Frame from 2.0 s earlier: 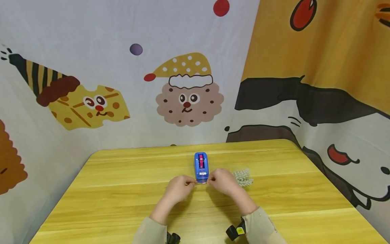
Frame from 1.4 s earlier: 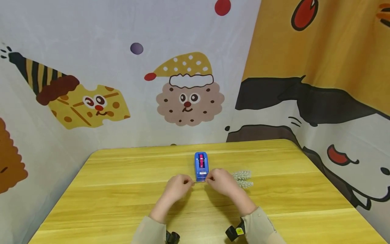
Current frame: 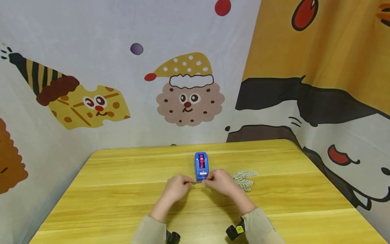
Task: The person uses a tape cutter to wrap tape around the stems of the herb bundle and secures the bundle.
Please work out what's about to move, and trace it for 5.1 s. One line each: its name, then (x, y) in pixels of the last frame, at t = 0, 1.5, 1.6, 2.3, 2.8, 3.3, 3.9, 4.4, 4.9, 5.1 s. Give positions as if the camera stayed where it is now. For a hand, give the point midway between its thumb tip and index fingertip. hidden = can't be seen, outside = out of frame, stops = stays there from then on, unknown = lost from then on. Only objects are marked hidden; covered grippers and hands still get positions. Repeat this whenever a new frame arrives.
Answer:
left hand: (193, 184) (195, 157) (197, 157) (199, 159) (199, 159) (199, 159) (199, 159) (198, 159) (198, 159) (195, 161)

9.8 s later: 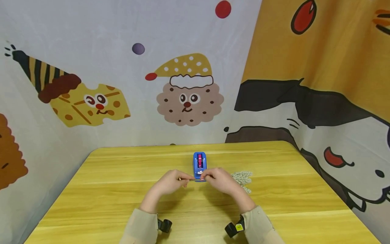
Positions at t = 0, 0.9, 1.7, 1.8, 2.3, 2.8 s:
herb bundle with pale green sprigs: (241, 180) (240, 179) (242, 176) (244, 176) (247, 187) (248, 189)
left hand: (192, 180) (192, 180) (192, 180) (191, 183) (189, 197) (187, 204)
right hand: (204, 179) (202, 182) (204, 181) (205, 182) (208, 197) (209, 200)

